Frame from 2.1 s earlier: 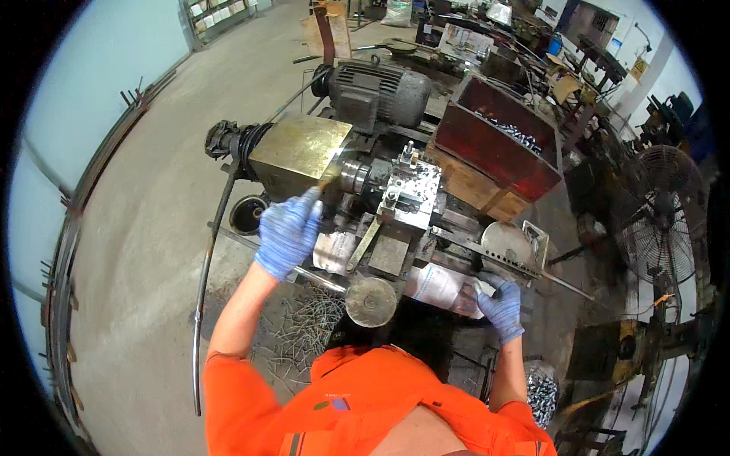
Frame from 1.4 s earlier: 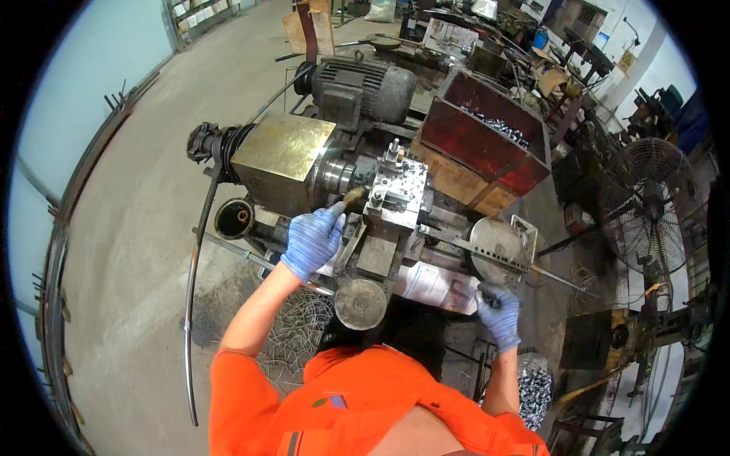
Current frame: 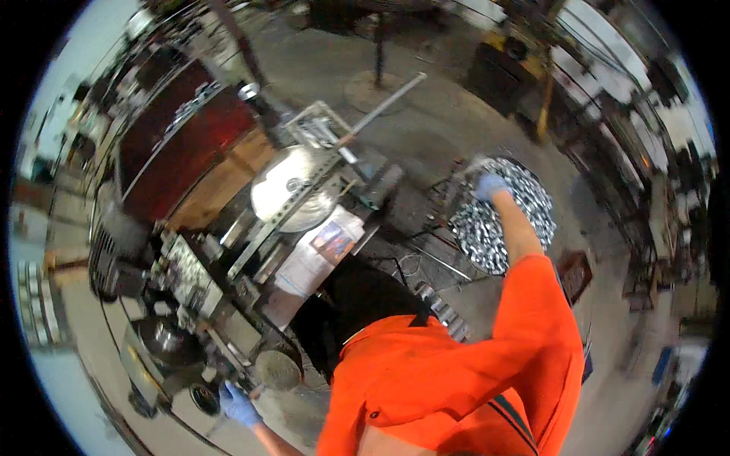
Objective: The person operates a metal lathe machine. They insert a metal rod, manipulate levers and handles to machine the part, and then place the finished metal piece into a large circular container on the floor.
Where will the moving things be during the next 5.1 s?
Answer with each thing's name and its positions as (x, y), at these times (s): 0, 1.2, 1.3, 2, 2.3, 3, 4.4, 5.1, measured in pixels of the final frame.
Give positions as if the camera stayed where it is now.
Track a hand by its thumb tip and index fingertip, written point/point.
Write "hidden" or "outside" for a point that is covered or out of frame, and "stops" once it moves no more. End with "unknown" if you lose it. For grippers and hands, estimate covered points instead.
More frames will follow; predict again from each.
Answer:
chrome cross-slide lever with round hub: (254, 384) (254, 384) (254, 384) (254, 384) (254, 384) (254, 384) (247, 402) (245, 402)
steel feed lever with large disc: (382, 107) (382, 107) (382, 107) (382, 107) (382, 107) (382, 107) (434, 155) (452, 165)
lathe carriage with shiny tool block: (189, 274) hidden hidden hidden hidden hidden (226, 234) (216, 250)
left hand: (226, 380)/(231, 381) outside/(212, 455) outside outside outside outside (213, 420)/(221, 417) (215, 412)/(217, 408)
right hand: (474, 193)/(483, 187) (189, 342)/(181, 321) (189, 336)/(186, 310) (159, 333)/(173, 314) (158, 331)/(173, 315) (156, 331)/(169, 313) (429, 154)/(441, 146) (517, 188)/(525, 181)

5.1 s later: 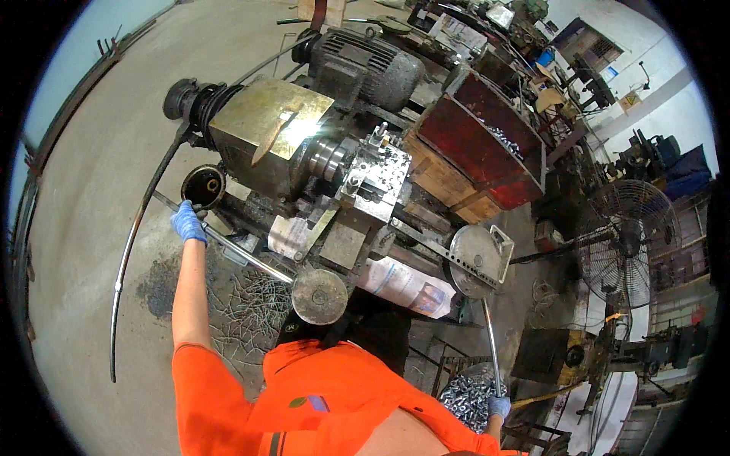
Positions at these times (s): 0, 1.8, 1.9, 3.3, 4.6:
right hand: (494, 398)/(500, 401) (488, 401)/(495, 400) (487, 401)/(495, 400) (484, 404)/(491, 409) (480, 407)/(486, 411)

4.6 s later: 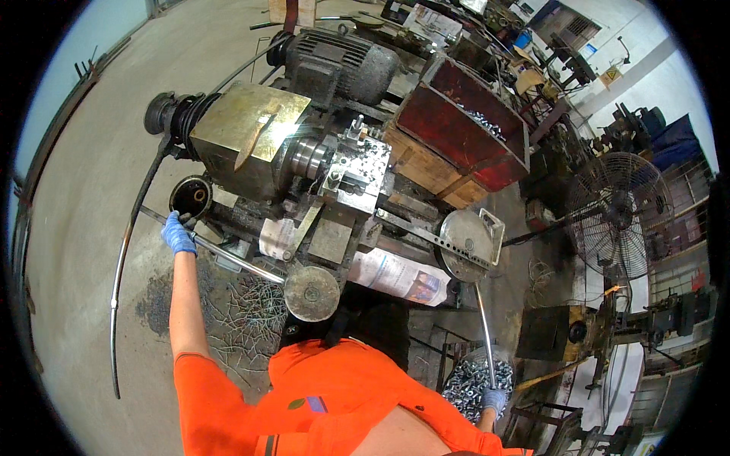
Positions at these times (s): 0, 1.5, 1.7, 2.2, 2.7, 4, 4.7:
long dark steel chuck lever: (122, 256) (122, 256) (122, 256) (122, 256) (122, 256) (155, 245) (158, 213)
steel feed lever with large disc: (486, 335) (509, 320) (520, 279) (525, 273) stops
lathe carriage with shiny tool block: (357, 170) (361, 171) (369, 175) stops
small shiny metal part: hidden hidden hidden hidden hidden (325, 166) (465, 119)
left hand: (175, 210)/(178, 212) (171, 215)/(175, 216) (177, 215)/(182, 216) (200, 247)/(200, 250) (237, 255)/(229, 258) (162, 266)/(154, 278) (163, 231)/(158, 236)
right hand: (487, 390)/(494, 393) (505, 311)/(510, 315) (517, 278)/(528, 277) (474, 308)/(488, 308) (451, 317)/(456, 318) (308, 180)/(331, 172) (443, 127)/(454, 124)

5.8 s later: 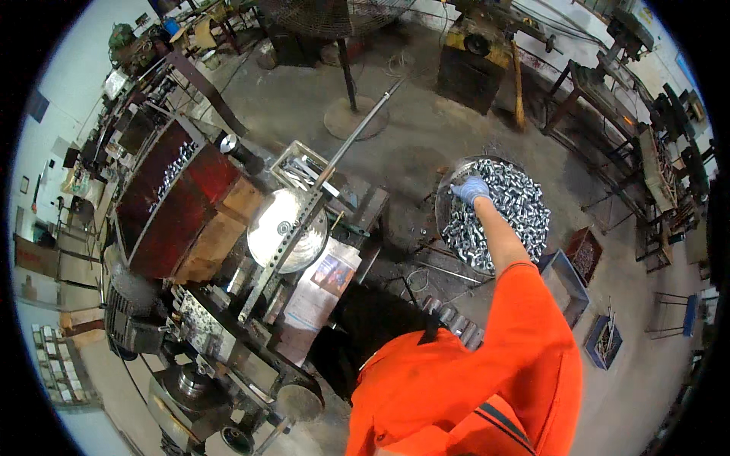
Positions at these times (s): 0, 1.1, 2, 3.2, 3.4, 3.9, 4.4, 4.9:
wooden-handled brush: (178, 424) (178, 424) (178, 424) (178, 424) (178, 424) (178, 424) (168, 433) (200, 386)
small shiny metal part: (454, 186) (388, 185) (199, 360) hidden hidden (196, 370) stops
left hand: outside outside outside outside outside (196, 436)/(181, 439) (170, 432)/(171, 432) (207, 388)/(208, 385)
right hand: (454, 185)/(467, 181) (384, 201)/(384, 196) (210, 382)/(206, 355) (188, 376)/(195, 362) (187, 378)/(195, 364) (258, 358)/(256, 350) (333, 305)/(340, 307) (333, 306)/(339, 309)

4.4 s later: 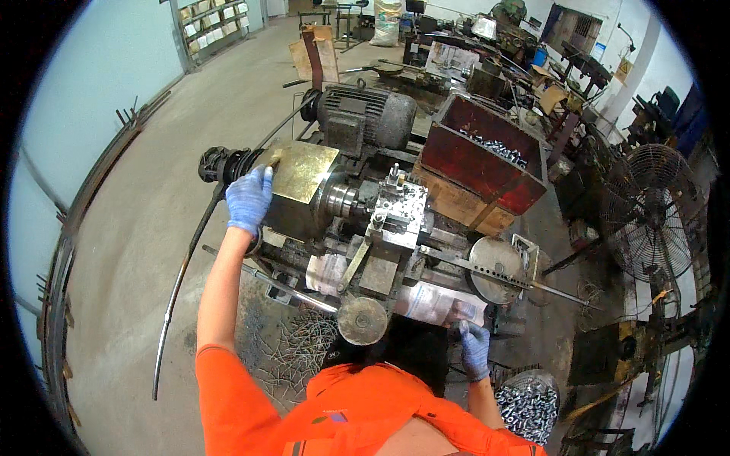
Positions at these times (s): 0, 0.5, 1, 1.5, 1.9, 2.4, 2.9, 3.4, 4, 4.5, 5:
wooden-handled brush: (269, 166) (359, 216) (338, 217) (288, 176) (299, 181) stops
steel feed lever with large disc: (565, 295) (565, 295) (565, 295) (565, 295) (565, 295) (565, 295) (568, 296) (564, 311) (536, 349) stops
left hand: (272, 170)/(266, 169) (357, 223)/(353, 221) (332, 225)/(329, 220) (281, 200)/(277, 184) (228, 279)/(231, 283) (269, 289)/(264, 286) (235, 285)/(231, 280) (213, 249)/(217, 259) (231, 251)/(234, 256) stops
right hand: (461, 325)/(454, 331) (470, 327)/(458, 331) (470, 328)/(459, 332) (508, 308)/(501, 312) (533, 307)/(526, 310) (526, 311)/(521, 316) (546, 301)/(561, 288) (547, 308)/(556, 308) (548, 397)/(554, 400) (545, 402)/(554, 404) (543, 401)/(553, 405)

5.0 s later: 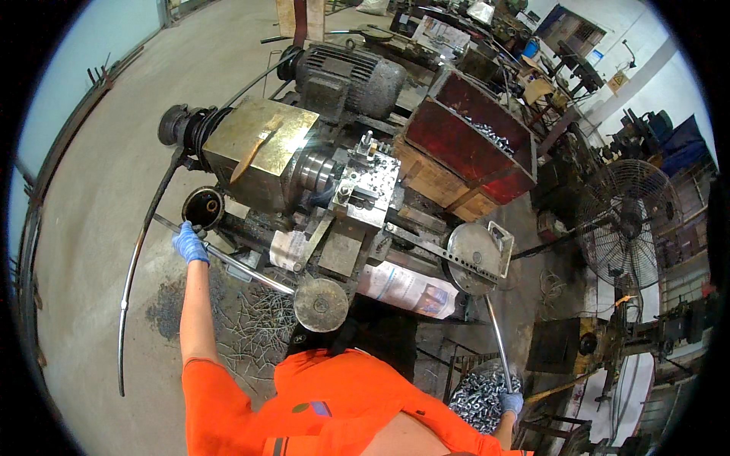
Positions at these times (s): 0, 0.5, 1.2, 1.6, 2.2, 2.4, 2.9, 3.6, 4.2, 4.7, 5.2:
right hand: (503, 392)/(512, 396) (502, 395)/(512, 398) (502, 394)/(510, 395) (502, 397)/(509, 399) (500, 399)/(506, 403) (500, 399)/(506, 403) (498, 396)/(505, 402) (495, 400)/(501, 405) stops

